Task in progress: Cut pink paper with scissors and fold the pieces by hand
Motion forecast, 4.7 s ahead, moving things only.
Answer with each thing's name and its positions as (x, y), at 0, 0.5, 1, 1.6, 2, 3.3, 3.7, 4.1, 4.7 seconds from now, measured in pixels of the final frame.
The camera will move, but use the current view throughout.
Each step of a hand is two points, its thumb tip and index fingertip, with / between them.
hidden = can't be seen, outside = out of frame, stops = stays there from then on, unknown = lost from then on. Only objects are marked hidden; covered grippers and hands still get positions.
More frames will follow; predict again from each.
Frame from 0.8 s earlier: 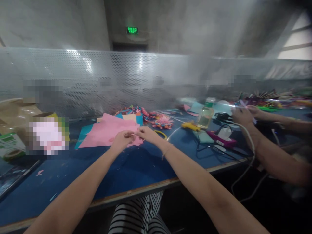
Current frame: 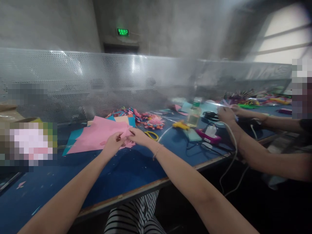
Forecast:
left hand: (128, 139)/(126, 135) (126, 138)/(122, 135) (125, 137)/(122, 135) (125, 138)/(122, 135) (125, 139)/(122, 135) (118, 139)/(120, 135) (126, 138)/(124, 140) (128, 141)/(126, 140) (126, 139)/(124, 139)
right hand: (127, 138)/(133, 136) (126, 138)/(129, 137) (126, 138)/(129, 137) (126, 139)/(130, 138) (127, 139)/(131, 138) (131, 133)/(128, 131) (130, 138)/(126, 139) (131, 138)/(126, 139) (125, 134)/(125, 133)

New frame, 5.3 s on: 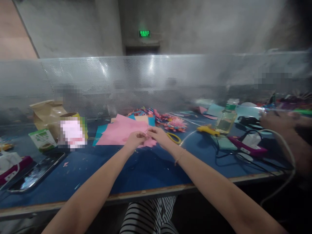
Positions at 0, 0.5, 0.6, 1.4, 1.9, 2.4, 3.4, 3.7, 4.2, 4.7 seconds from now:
left hand: (150, 137)/(146, 137) (150, 138)/(146, 138) (150, 138)/(146, 138) (146, 132)/(141, 132) (145, 132)/(140, 132) (143, 130)/(141, 132) (148, 135)/(145, 135) (149, 136)/(145, 134) (148, 141)/(146, 139) (145, 132)/(143, 133)

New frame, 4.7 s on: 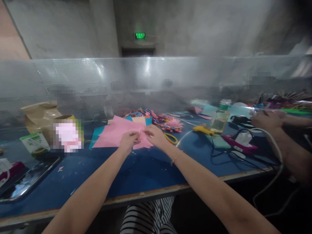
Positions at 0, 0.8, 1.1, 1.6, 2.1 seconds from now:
left hand: (142, 133)/(140, 134) (146, 137)/(144, 139) (144, 137)/(143, 140) (148, 139)/(143, 138) (148, 140)/(142, 139)

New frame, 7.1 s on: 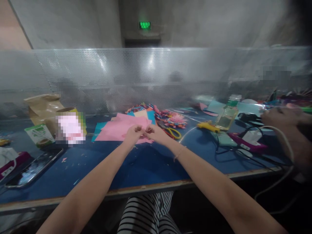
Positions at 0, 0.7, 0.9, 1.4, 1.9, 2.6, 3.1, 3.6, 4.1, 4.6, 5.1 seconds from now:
right hand: (144, 133)/(147, 133) (150, 129)/(151, 127) (149, 131)/(148, 125) (150, 131)/(147, 129) (147, 129)/(147, 127) (148, 130)/(147, 127) (147, 128)/(146, 127) (147, 128)/(146, 126) (147, 127)/(145, 129) (146, 129)/(145, 129) (145, 131)/(146, 129)

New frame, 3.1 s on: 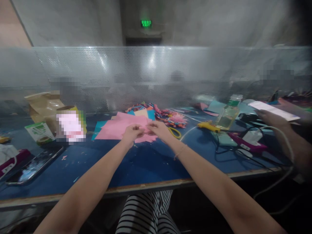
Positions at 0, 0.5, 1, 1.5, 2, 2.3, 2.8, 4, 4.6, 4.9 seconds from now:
left hand: (146, 129)/(143, 128) (146, 130)/(142, 128) (146, 133)/(143, 130) (147, 129)/(144, 129) (147, 130)/(143, 130) (147, 130)/(143, 129) (147, 130)/(144, 130) (147, 128)/(143, 129) (143, 124)/(141, 128) (145, 129)/(144, 129)

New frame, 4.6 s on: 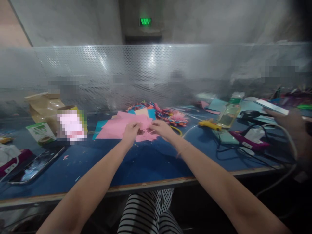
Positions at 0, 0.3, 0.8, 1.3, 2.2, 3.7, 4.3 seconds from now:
left hand: (144, 123)/(141, 127) (145, 128)/(145, 128) (148, 128)/(149, 129) (148, 130)/(145, 125) (143, 129)/(144, 125) (147, 127)/(144, 128) (146, 126)/(143, 128)

